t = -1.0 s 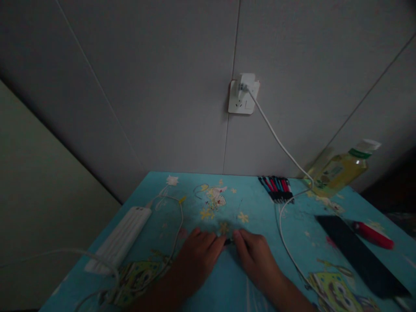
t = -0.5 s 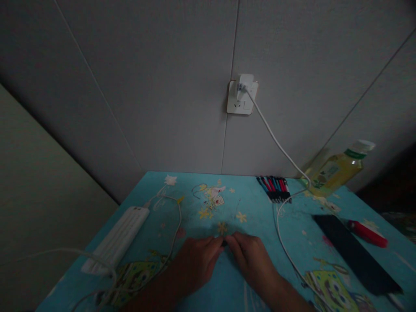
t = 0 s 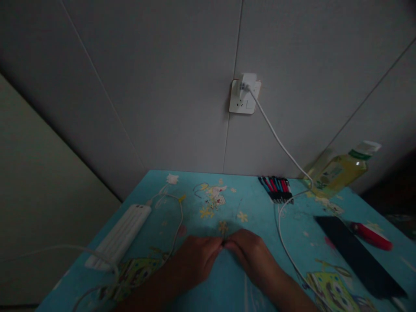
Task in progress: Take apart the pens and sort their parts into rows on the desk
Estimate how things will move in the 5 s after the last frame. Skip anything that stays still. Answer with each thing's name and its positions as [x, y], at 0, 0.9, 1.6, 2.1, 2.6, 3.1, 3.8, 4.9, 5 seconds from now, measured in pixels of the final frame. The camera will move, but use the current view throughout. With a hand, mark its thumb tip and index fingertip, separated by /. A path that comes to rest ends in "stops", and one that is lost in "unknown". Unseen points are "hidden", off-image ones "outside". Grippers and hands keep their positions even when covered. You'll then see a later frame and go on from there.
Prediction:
left hand: [219, 249]/[222, 253] [220, 247]/[222, 247] [219, 248]/[220, 250] [218, 246]/[222, 242] [220, 245]/[222, 243] [223, 246]/[222, 244] [218, 243]/[218, 243] [217, 241]/[224, 229] [218, 241]/[224, 229]
right hand: [227, 247]/[225, 251] [229, 239]/[226, 250] [227, 243]/[224, 246] [251, 220]/[248, 219] [257, 216]/[253, 208] [230, 238]/[226, 245] [230, 243]/[223, 240] [229, 238]/[225, 234] [231, 235]/[225, 239]

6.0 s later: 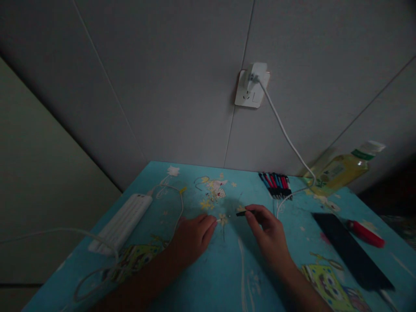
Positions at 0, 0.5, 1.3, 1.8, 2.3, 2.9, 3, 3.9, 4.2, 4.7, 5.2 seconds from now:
white ink refill: [222, 218] [220, 219] [221, 220] [214, 215] [221, 219] [227, 223] [228, 224] [217, 210] [218, 208] [219, 212] [219, 212]
left hand: [215, 224]/[215, 227] [214, 224]/[214, 227] [213, 225]/[213, 228] [207, 220]/[206, 225] [215, 227]/[216, 227] [221, 246]/[228, 245] [223, 250]/[228, 245] [214, 232]/[218, 228] [215, 229]/[222, 220] [220, 229]/[220, 218] [206, 212]/[204, 207]
right hand: [248, 214]/[245, 211] [242, 219]/[237, 210] [234, 223]/[230, 220] [229, 215]/[232, 219] [229, 221]/[224, 213] [229, 219]/[222, 210] [229, 219]/[222, 209] [231, 215]/[227, 215] [229, 223]/[223, 217] [227, 227]/[225, 229] [209, 242]/[208, 238]

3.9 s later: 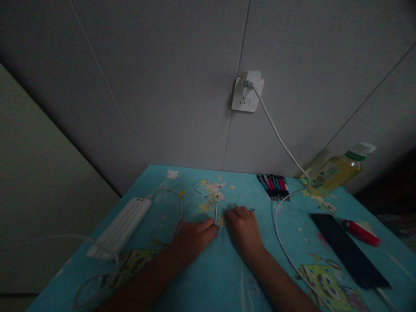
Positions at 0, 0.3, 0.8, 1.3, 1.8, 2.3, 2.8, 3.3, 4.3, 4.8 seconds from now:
blue pen barrel: hidden hidden [212, 232] [210, 231] [217, 217] [201, 203] [200, 212] stops
blue pen barrel: hidden hidden hidden hidden hidden hidden [264, 186] [229, 228] [224, 238] [223, 237]
left hand: [214, 235]/[217, 231] [214, 232]/[221, 223] [219, 232]/[219, 221] [205, 215]/[203, 210] [207, 212]/[207, 207] [200, 215]/[207, 209] [202, 221]/[205, 223] [221, 233]/[230, 224] [219, 241]/[223, 238] [218, 240]/[222, 238]
right hand: [230, 218]/[226, 218] [228, 226]/[222, 220] [226, 229]/[224, 232] [209, 245]/[208, 241] [226, 221]/[219, 224] [268, 196]/[263, 191] [272, 193]/[276, 192] [235, 231]/[230, 231] [232, 243]/[221, 234] [232, 243]/[224, 240]

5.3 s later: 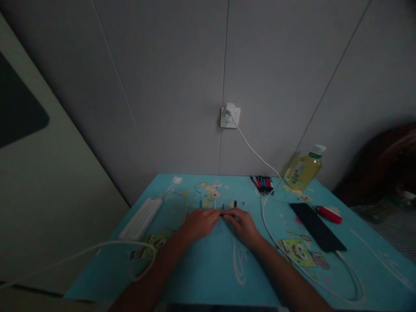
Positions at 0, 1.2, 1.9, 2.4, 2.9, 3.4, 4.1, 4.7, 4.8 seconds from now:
small pen tip cone: hidden hidden [239, 201] [248, 204] [245, 201] stops
right hand: [225, 216]/[221, 214] [230, 219]/[225, 215] [245, 209]/[238, 204] [250, 206]/[248, 207] [248, 204]/[246, 198] [229, 216]/[224, 216] [228, 220]/[224, 215] [226, 223]/[223, 216] [226, 221]/[222, 219]

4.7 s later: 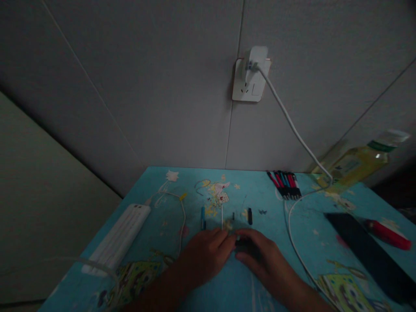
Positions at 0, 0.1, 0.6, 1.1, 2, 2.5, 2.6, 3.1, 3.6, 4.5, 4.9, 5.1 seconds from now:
blue pen barrel: [236, 244] [235, 245] [234, 242] hidden hidden hidden hidden [207, 220] [222, 232] [221, 232] stops
black pen grip: hidden hidden [239, 242] [253, 226] [253, 216] stops
white ink refill: hidden hidden hidden [237, 229] [234, 225] [238, 224] [230, 218] [220, 210] [238, 220] [223, 219] stops
small pen spring: hidden hidden hidden hidden hidden hidden [247, 220] [235, 215] stops
left hand: [232, 248]/[234, 242] [234, 250]/[231, 246] [232, 247]/[229, 244] [223, 234]/[227, 230] [222, 232]/[222, 234] [219, 230]/[219, 235] [214, 227]/[216, 229] [206, 225]/[214, 220] [221, 239]/[235, 228] [224, 247]/[228, 234] [220, 240]/[225, 238] [220, 239]/[226, 234]
right hand: [240, 251]/[235, 239] [241, 249]/[234, 244] [243, 247]/[235, 242] [261, 228]/[256, 224] [259, 227]/[253, 213] [253, 229]/[245, 225] [254, 227]/[247, 222] [238, 221]/[237, 217] [241, 229]/[233, 219] [235, 249]/[227, 243] [238, 249]/[228, 244] [238, 249]/[230, 246]

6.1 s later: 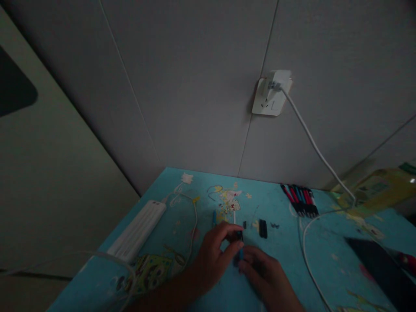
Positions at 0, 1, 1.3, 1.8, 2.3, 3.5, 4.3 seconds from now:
blue pen barrel: [241, 247] [206, 206] [209, 225] [210, 220] [211, 216] hidden [210, 219]
left hand: [240, 245]/[243, 233] [209, 206]/[210, 205] [210, 211]/[208, 212] [213, 223]/[213, 222] [222, 237]/[215, 235] [207, 223]/[219, 216] [223, 245]/[226, 246]
right hand: [241, 262]/[236, 259] [272, 236]/[268, 234] [266, 242]/[261, 239] [262, 245]/[257, 244] [263, 244]/[257, 246] [260, 246]/[253, 245] [225, 194]/[221, 194]

